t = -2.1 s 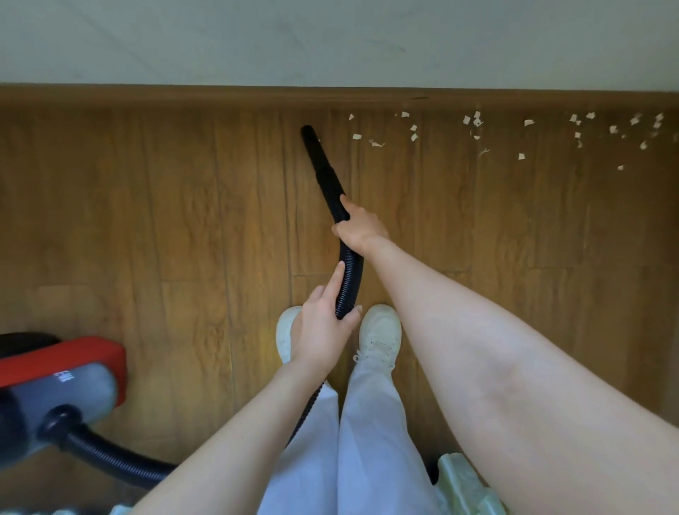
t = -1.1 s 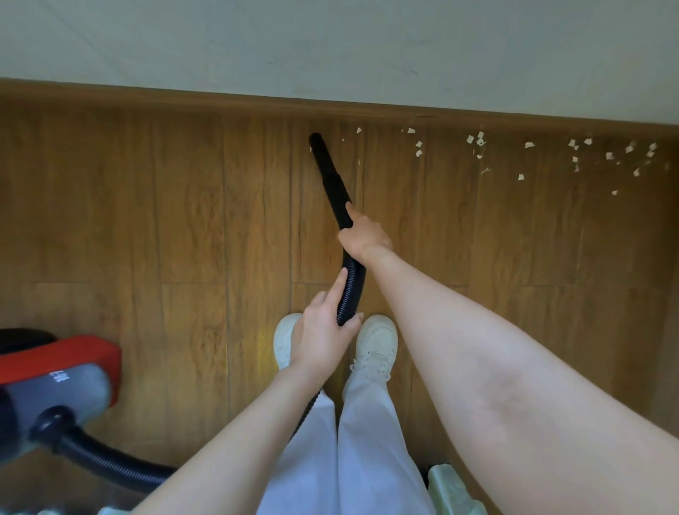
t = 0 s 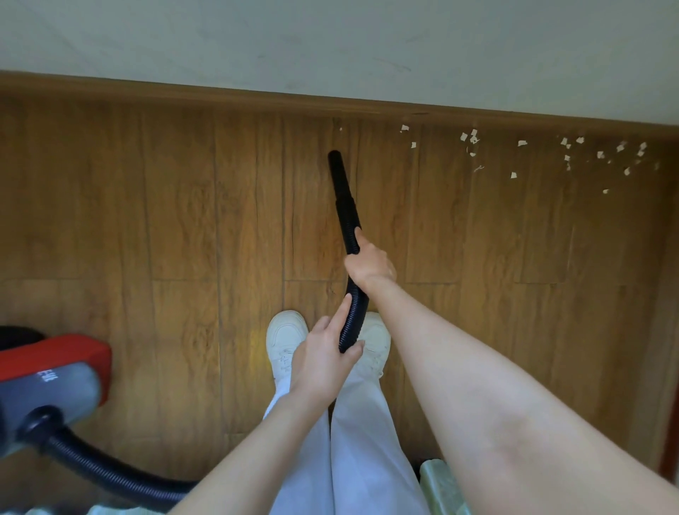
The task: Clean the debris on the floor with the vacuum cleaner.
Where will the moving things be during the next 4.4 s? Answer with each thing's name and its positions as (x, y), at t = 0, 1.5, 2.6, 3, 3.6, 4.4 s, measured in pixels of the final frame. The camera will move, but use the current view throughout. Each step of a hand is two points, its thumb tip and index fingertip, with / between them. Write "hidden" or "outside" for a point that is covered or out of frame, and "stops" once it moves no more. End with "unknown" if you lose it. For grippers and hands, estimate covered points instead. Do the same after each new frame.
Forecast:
black vacuum hose with nozzle: (358, 306) (403, 271) (413, 271) (400, 301) (506, 301) (526, 291)
red canister vacuum cleaner: (45, 388) (45, 388) (45, 388) (45, 388) (222, 346) (361, 346)
left hand: (362, 335)/(348, 287) (396, 294)/(399, 250) (405, 293)/(410, 251) (402, 333)/(398, 285) (503, 339)/(514, 296) (545, 317)/(536, 274)
right hand: (355, 255)/(361, 223) (415, 227)/(429, 203) (422, 229)/(436, 202) (394, 251)/(404, 223) (503, 264)/(506, 237) (512, 244)/(510, 214)

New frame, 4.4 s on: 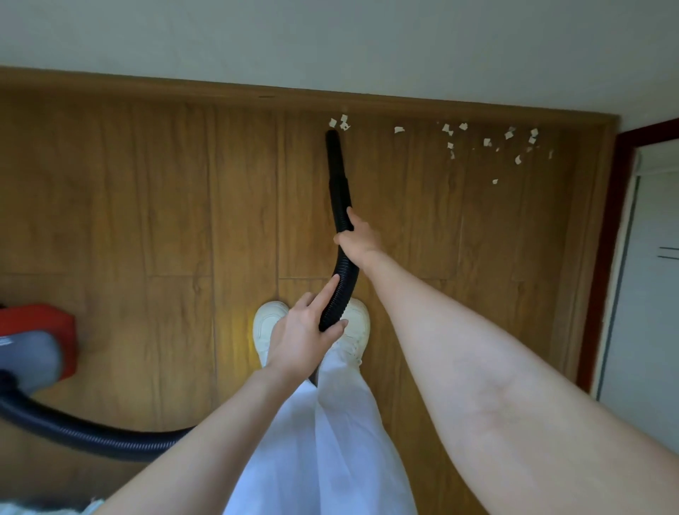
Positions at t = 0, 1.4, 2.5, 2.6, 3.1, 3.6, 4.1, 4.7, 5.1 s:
black vacuum hose with nozzle: (344, 287) (404, 258) (492, 272) (498, 279) (502, 277) (490, 273) (523, 277) (523, 312) (515, 264)
red canister vacuum cleaner: (30, 348) (116, 324) stops
left hand: (345, 315)/(336, 268) (392, 286)/(399, 242) (500, 309)/(497, 261) (504, 315)/(503, 269) (504, 308)/(509, 263) (498, 304)/(496, 259) (520, 302)/(531, 262) (520, 345)/(531, 303) (512, 292)/(523, 253)
right hand: (342, 237)/(350, 205) (407, 221)/(416, 193) (475, 235)/(471, 205) (483, 244)/(480, 213) (496, 240)/(502, 213) (480, 233)/(482, 204) (524, 241)/(535, 220) (521, 276)/(531, 254) (515, 230)/(523, 206)

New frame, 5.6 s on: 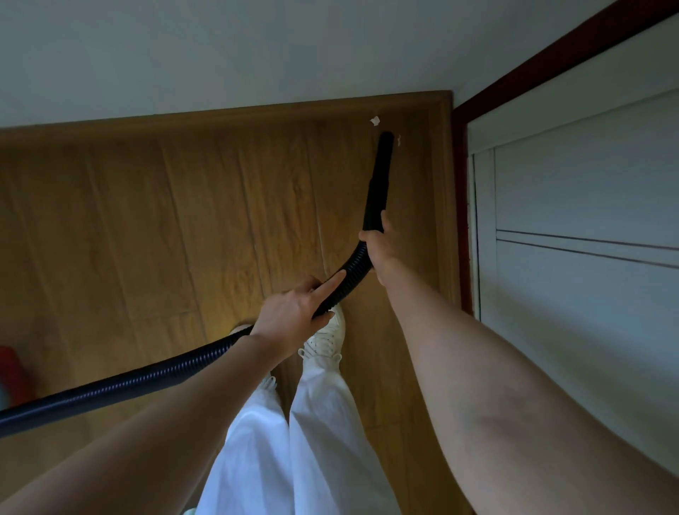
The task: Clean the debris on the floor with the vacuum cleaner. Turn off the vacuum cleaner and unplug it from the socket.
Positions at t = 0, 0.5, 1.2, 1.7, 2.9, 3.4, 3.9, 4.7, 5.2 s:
black vacuum hose with nozzle: (352, 272) (367, 294) (353, 265) (357, 263) outside outside outside outside outside
left hand: (329, 306)/(338, 263) (341, 339)/(353, 290) (337, 304)/(341, 258) (336, 299)/(344, 255) outside outside outside outside outside
right hand: (361, 234)/(382, 210) (373, 255)/(392, 230) (355, 228)/(372, 199) (364, 226)/(386, 201) outside outside outside outside outside

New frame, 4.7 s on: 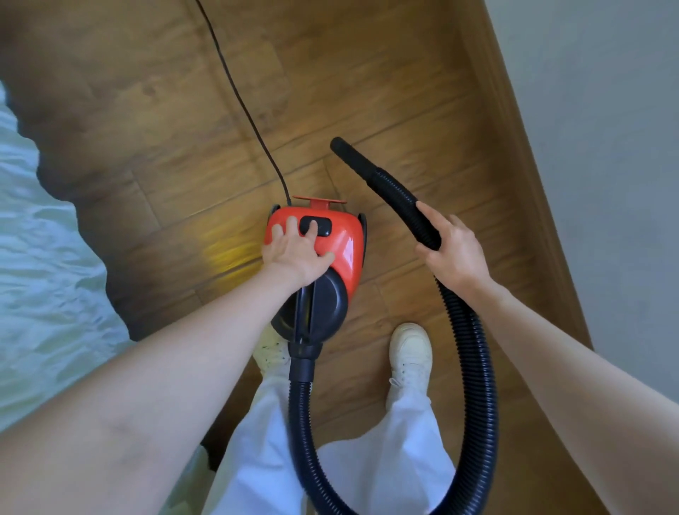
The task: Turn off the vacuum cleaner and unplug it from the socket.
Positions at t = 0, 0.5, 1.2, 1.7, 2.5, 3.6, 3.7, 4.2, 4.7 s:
black vacuum hose with nozzle: (469, 334) (459, 327) (480, 330) (439, 294) (442, 276) stops
left hand: (331, 247)/(311, 217) (339, 244)/(312, 216) (332, 259)/(320, 225) (316, 239)/(306, 209) (272, 270)/(250, 228) unknown
right hand: (419, 241)/(422, 198) (405, 236)/(405, 193) (430, 235)/(435, 189) (395, 206)/(401, 169) (447, 202)/(441, 151) unknown

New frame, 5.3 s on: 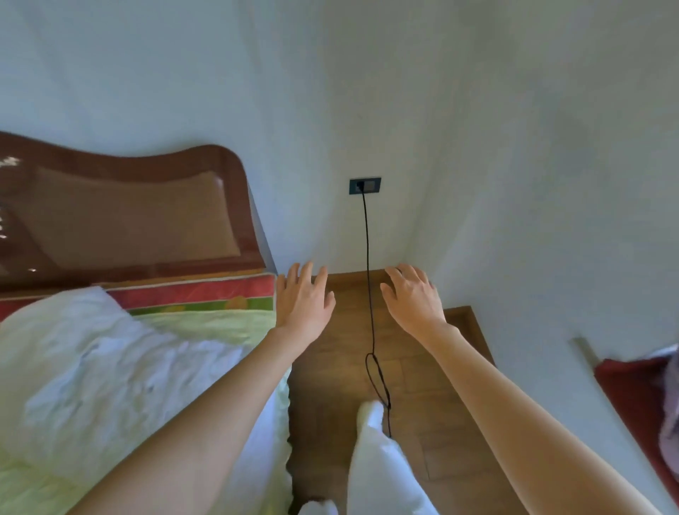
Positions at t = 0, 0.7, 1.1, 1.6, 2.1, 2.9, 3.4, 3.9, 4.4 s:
black power plug with cord: (361, 187) (361, 187) (361, 187) (362, 192) (361, 190) (361, 190) (361, 190) (375, 241) (389, 227)
left hand: (328, 293)/(320, 272) (341, 199)/(337, 179) (345, 188)/(340, 165) (344, 178)/(337, 159) (345, 177)/(337, 159) (345, 177)/(337, 159) (345, 177)/(337, 159) (345, 176)/(337, 160) (367, 219)/(365, 205)
right hand: (385, 282)/(388, 265) (369, 194)/(371, 184) (359, 195)/(367, 185) (358, 194)/(361, 199) (362, 191)/(362, 199) (361, 192)/(361, 198) (361, 193)/(365, 198) (377, 237)/(379, 252) (388, 231)/(388, 238)

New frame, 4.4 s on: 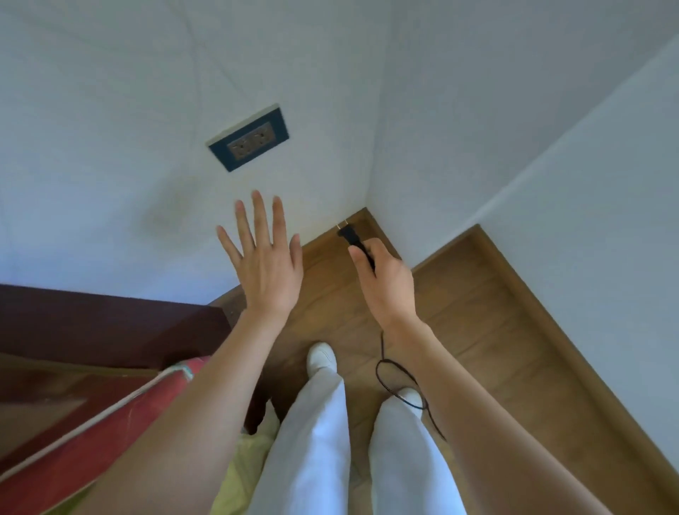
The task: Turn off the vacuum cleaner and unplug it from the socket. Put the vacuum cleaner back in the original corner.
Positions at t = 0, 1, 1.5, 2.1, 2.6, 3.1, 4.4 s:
black power plug with cord: (350, 236) outside hidden hidden hidden hidden outside
left hand: (294, 233)/(272, 198) outside outside unknown
right hand: (353, 247)/(357, 255) outside unknown

